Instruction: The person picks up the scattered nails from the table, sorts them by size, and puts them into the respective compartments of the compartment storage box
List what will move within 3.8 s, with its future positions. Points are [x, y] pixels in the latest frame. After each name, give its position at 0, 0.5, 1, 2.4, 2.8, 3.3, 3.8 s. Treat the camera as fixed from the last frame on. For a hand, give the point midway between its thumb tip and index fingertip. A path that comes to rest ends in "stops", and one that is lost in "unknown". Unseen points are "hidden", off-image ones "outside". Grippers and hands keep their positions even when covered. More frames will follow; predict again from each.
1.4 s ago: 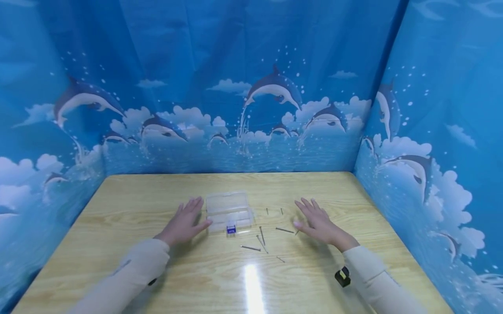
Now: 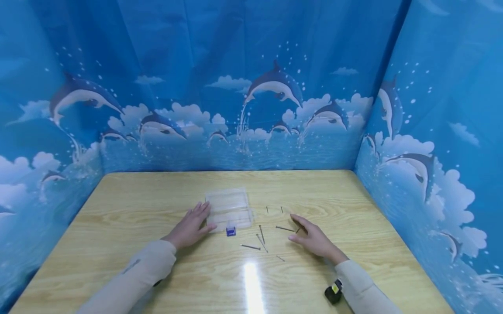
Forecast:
long metal nail: [285, 229] [285, 229] [285, 229] [285, 227] [272, 218] [251, 210] [235, 206]
right hand: [289, 226] [294, 229] [293, 231] [293, 229] [280, 220] [258, 211] [243, 206]

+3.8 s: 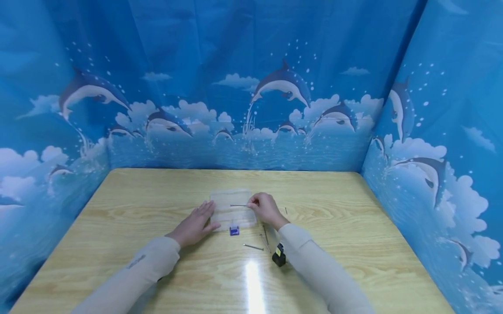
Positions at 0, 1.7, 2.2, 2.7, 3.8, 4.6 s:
right hand: [247, 205] [239, 209] [240, 207] [252, 208] [269, 249] [268, 252]

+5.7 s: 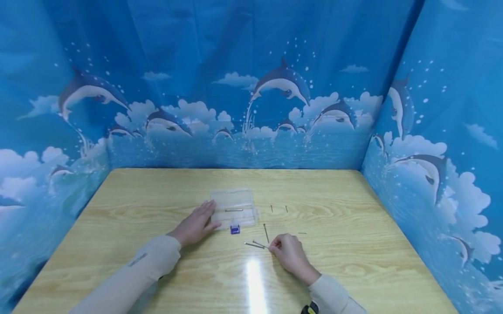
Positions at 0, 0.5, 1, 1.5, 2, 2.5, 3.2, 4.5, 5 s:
long metal nail: [262, 245] [262, 245] [257, 228] [241, 207] [234, 207] [233, 209] stops
right hand: [270, 250] [269, 250] [264, 232] [248, 209] [241, 208] [239, 209] [238, 210] [249, 212] [265, 229]

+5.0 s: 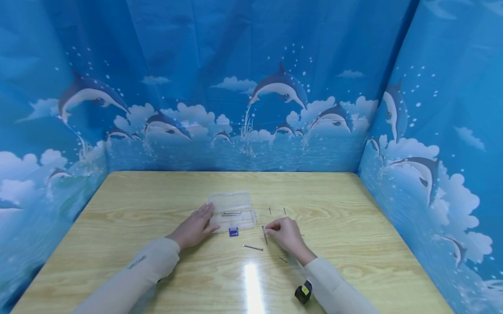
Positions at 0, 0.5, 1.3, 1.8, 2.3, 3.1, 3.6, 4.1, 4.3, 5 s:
long metal nail: [265, 235] [265, 235] [262, 234] [260, 237] [259, 238] [253, 221] [241, 207] [234, 209] stops
right hand: [264, 231] [266, 244] [267, 243] [267, 244] [268, 244] [262, 226] [249, 209] [242, 210] stops

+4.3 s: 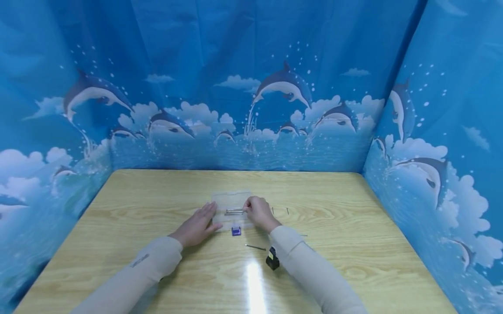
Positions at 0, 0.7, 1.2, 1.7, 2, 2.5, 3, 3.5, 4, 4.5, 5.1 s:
long metal nail: [256, 247] [256, 247] [256, 247] [256, 247] [256, 247] [256, 247] [256, 247] [256, 248] [255, 248] [255, 248] [247, 228]
right hand: [243, 211] [242, 212] [242, 210] [242, 210] [246, 215] [258, 234] [263, 251] [263, 252] [263, 252] [262, 252] [252, 232]

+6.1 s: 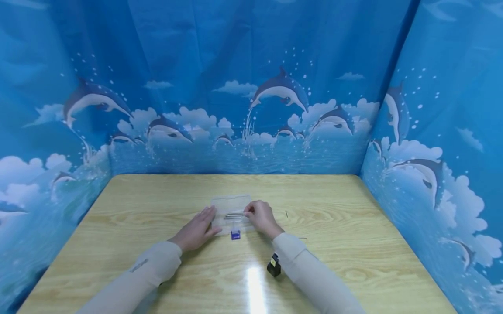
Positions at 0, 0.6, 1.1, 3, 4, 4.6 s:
right hand: [243, 214] [242, 214] [242, 214] [288, 215] stops

